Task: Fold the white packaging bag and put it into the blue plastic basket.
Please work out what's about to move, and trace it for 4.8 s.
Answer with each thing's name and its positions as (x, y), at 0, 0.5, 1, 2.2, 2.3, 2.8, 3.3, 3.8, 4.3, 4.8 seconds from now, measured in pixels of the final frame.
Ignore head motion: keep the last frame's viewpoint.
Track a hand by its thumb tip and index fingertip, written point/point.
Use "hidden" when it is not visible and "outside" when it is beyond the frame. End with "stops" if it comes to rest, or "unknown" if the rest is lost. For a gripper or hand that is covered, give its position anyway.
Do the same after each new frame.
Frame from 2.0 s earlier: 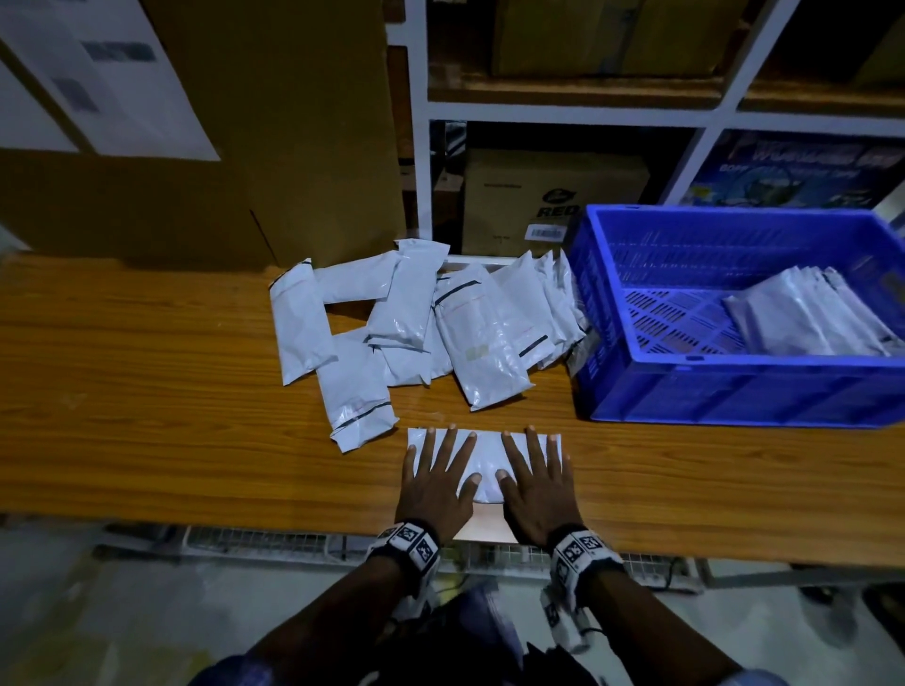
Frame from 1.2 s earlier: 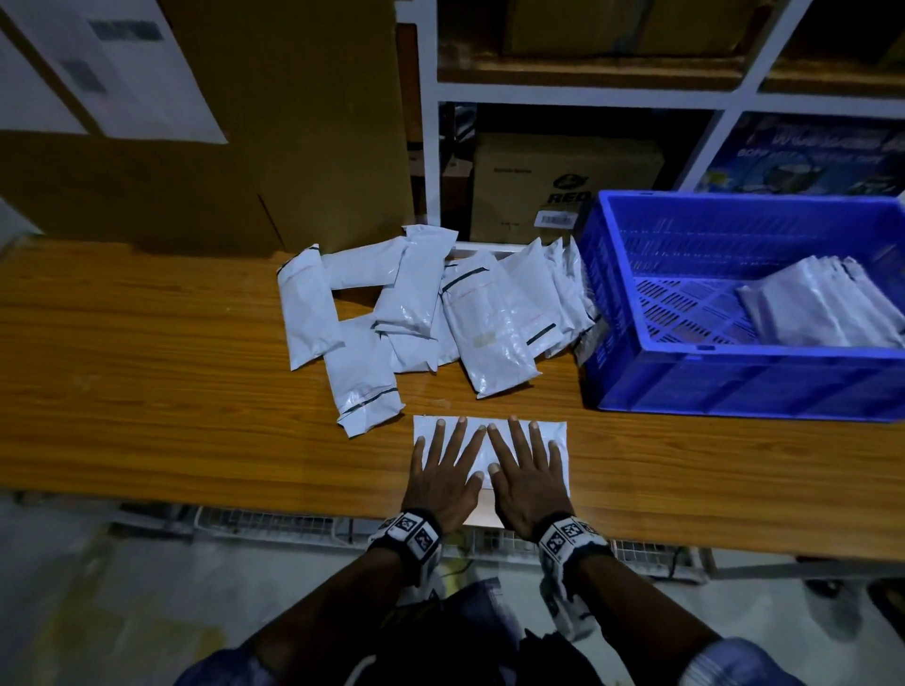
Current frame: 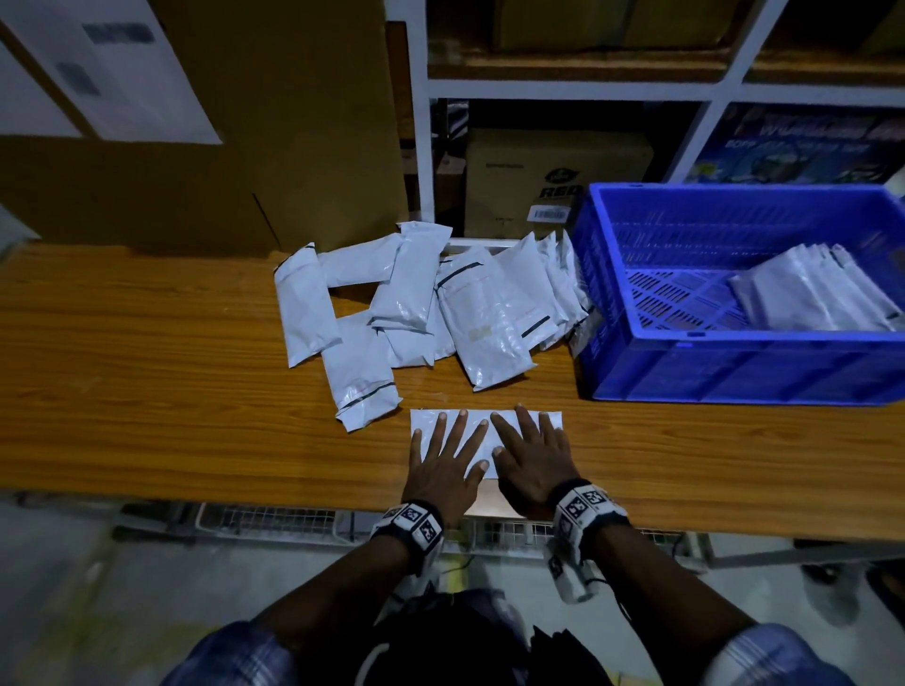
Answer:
left hand: (482, 461)/(480, 419) (476, 450)/(467, 401) (453, 477)/(468, 457) (480, 461)/(474, 422) (483, 457)/(475, 418) (477, 456)/(467, 416) (486, 470)/(484, 429) (475, 465)/(480, 422) (471, 459)/(469, 421) (474, 460)/(472, 421)
right hand: (500, 453)/(499, 410) (516, 440)/(508, 412) (507, 475)/(498, 418) (494, 460)/(495, 424) (494, 456)/(494, 422) (502, 456)/(510, 421) (503, 458)/(511, 420) (484, 459)/(487, 421) (491, 451)/(493, 421) (493, 459)/(498, 424)

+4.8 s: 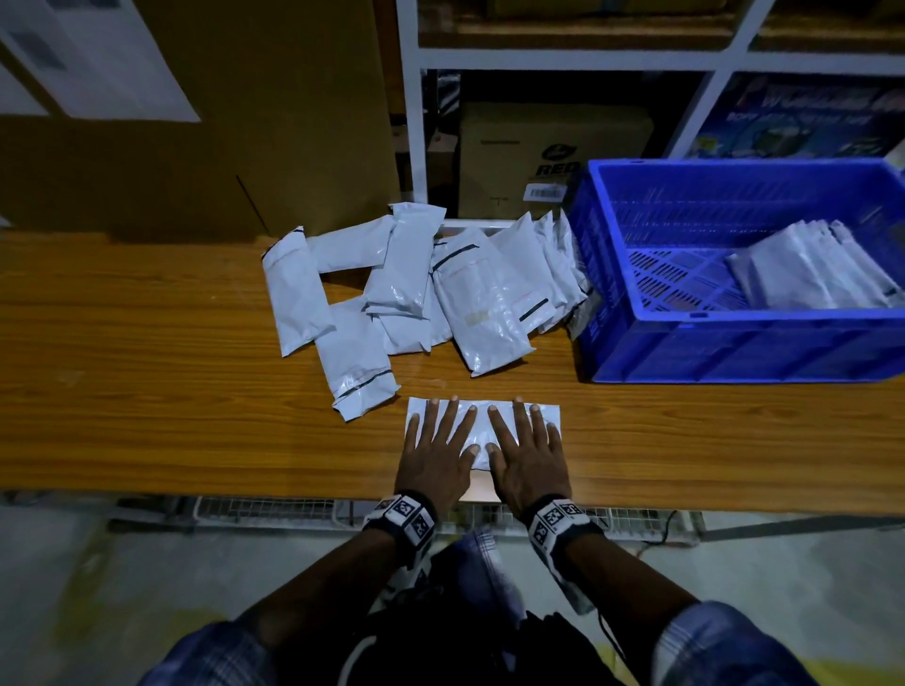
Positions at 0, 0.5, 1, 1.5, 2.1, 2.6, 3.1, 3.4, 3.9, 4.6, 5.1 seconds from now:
white packaging bag: (482, 434) (480, 436) (480, 435) (484, 436) (486, 422) (482, 344) (683, 184) (774, 192) (786, 251) (793, 253) (786, 259)
left hand: (475, 447)/(472, 407) (479, 449)/(476, 411) (479, 452)/(477, 415) (486, 469)/(480, 419) (474, 448)/(476, 396) (457, 361)/(475, 301) (618, 201)/(674, 149) (730, 189)/(756, 171) (755, 241)/(767, 246) (759, 244)/(785, 229) (753, 286)/(740, 284)
right hand: (494, 446)/(498, 411) (497, 441)/(500, 403) (497, 448)/(497, 411) (495, 452)/(498, 413) (509, 451)/(494, 397) (516, 361)/(495, 303) (702, 237)/(697, 161) (784, 230)/(786, 199) (790, 276)/(795, 277) (778, 273)/(766, 260) (776, 270)/(773, 282)

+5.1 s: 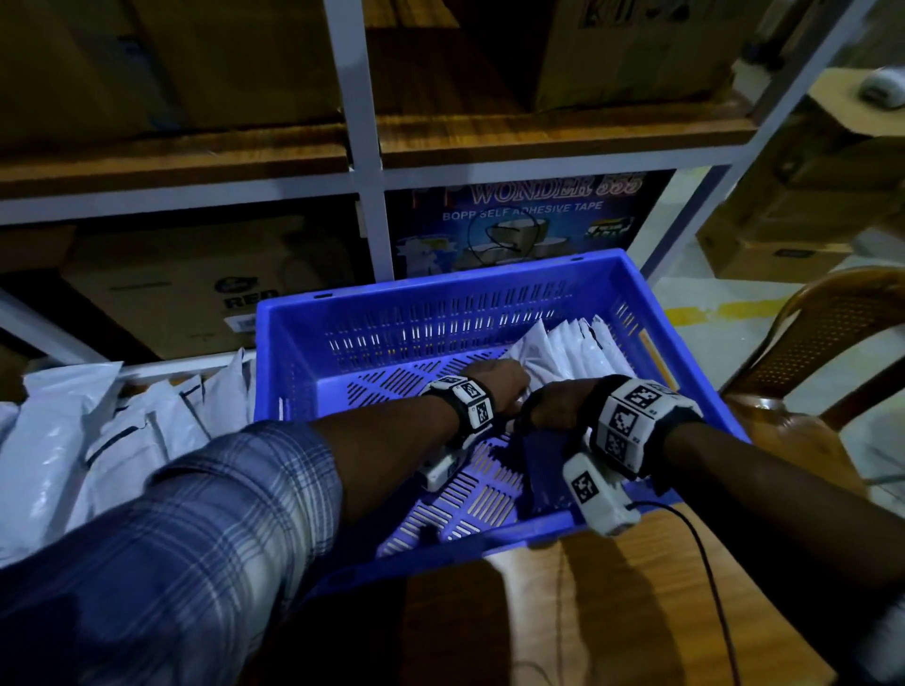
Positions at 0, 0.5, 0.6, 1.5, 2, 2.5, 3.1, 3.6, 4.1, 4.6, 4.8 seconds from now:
white packaging bag: (537, 379) (533, 378) (523, 387) (493, 423) stops
white packaging bag: (48, 453) (48, 453) (48, 453) (48, 453) (48, 453) (41, 474) (55, 619) outside outside outside outside
left hand: (516, 409)/(506, 403) (505, 384)/(493, 374) (503, 372)/(485, 366) outside (29, 550)/outside (8, 548)/outside outside outside outside outside outside
right hand: (508, 415)/(521, 417) (492, 405)/(518, 412) (481, 393)/(510, 405) outside (2, 591)/(31, 521) (43, 487)/outside outside/(4, 640) outside outside outside outside

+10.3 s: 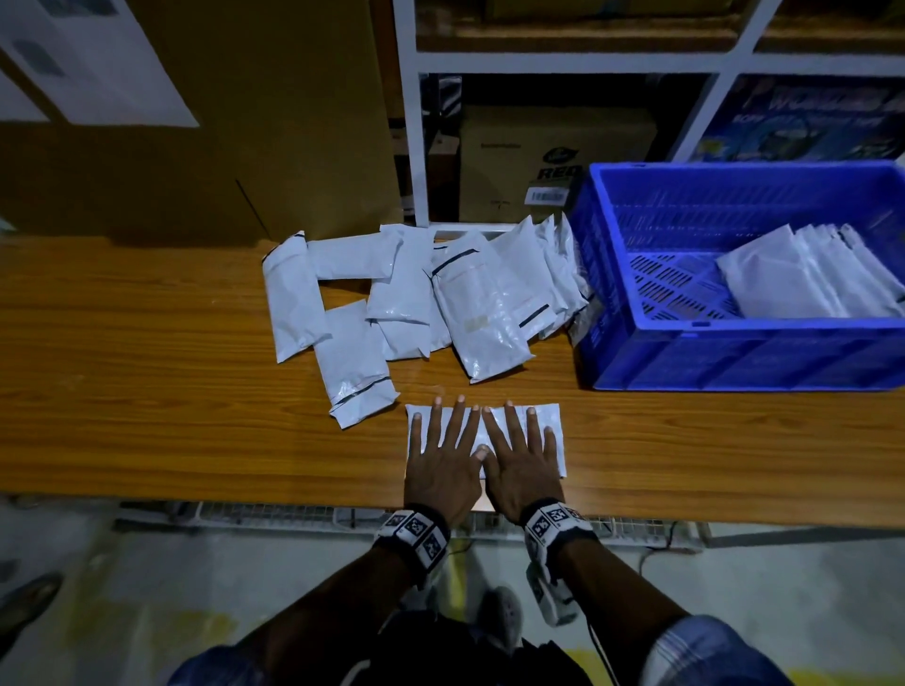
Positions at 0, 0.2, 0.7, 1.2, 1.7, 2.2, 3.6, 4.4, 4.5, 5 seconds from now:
white packaging bag: (485, 441) (484, 441) (484, 442) (483, 441) (482, 441) (483, 442) (483, 442) (484, 441) (484, 439) (490, 417)
left hand: (477, 450)/(472, 412) (473, 449)/(469, 412) (470, 448)/(467, 410) (475, 460)/(467, 416) (474, 460)/(469, 417) (487, 460)/(485, 415) (472, 467)/(467, 424) (477, 473)/(473, 416) (476, 466)/(473, 411) (452, 444)/(465, 386)
right hand: (488, 448)/(491, 411) (487, 446)/(490, 410) (486, 447)/(484, 410) (488, 450)/(484, 409) (498, 447)/(500, 409) (502, 445)/(502, 408) (491, 453)/(490, 414) (487, 459)/(488, 412) (484, 472)/(484, 412) (507, 433)/(480, 384)

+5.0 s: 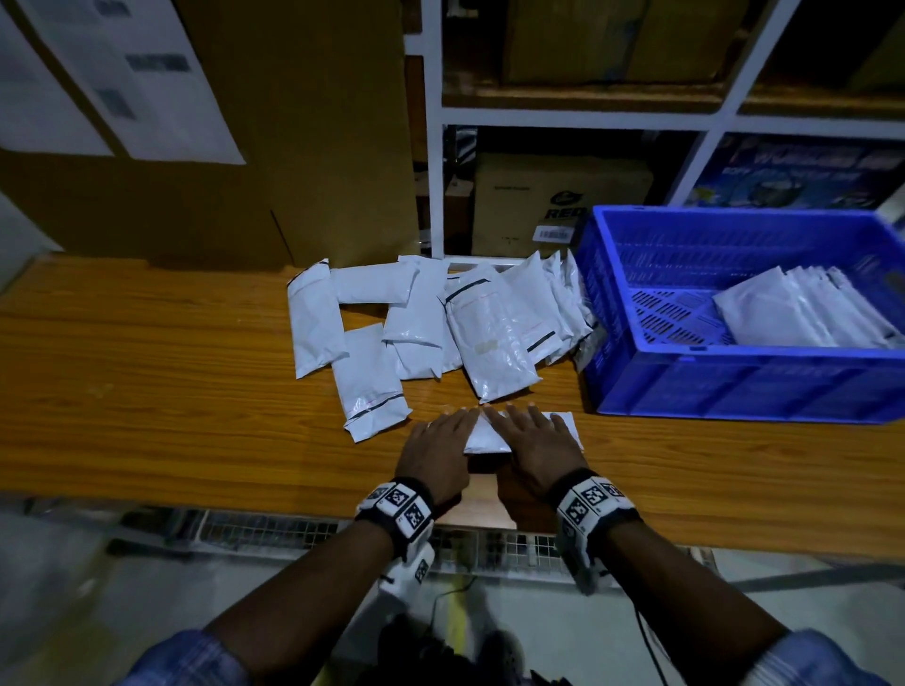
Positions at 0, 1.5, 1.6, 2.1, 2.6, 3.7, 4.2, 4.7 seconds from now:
white packaging bag: (499, 433) (778, 275) (775, 282) (773, 290) (772, 288) (790, 281) (770, 287) (739, 297)
left hand: (461, 459)/(476, 403) (750, 268)/(768, 273) (743, 279)/(755, 285) (758, 294)/(765, 299) (739, 315)/(723, 307) (753, 297)/(734, 294) (699, 254)/(706, 209) (477, 383)/(484, 342)
right hand: (515, 449)/(490, 400) (776, 291)/(768, 292) (775, 291)/(769, 298) (747, 304)/(734, 306) (745, 318)/(740, 325) (770, 284)/(767, 299) (709, 252)/(726, 206) (484, 377)/(497, 339)

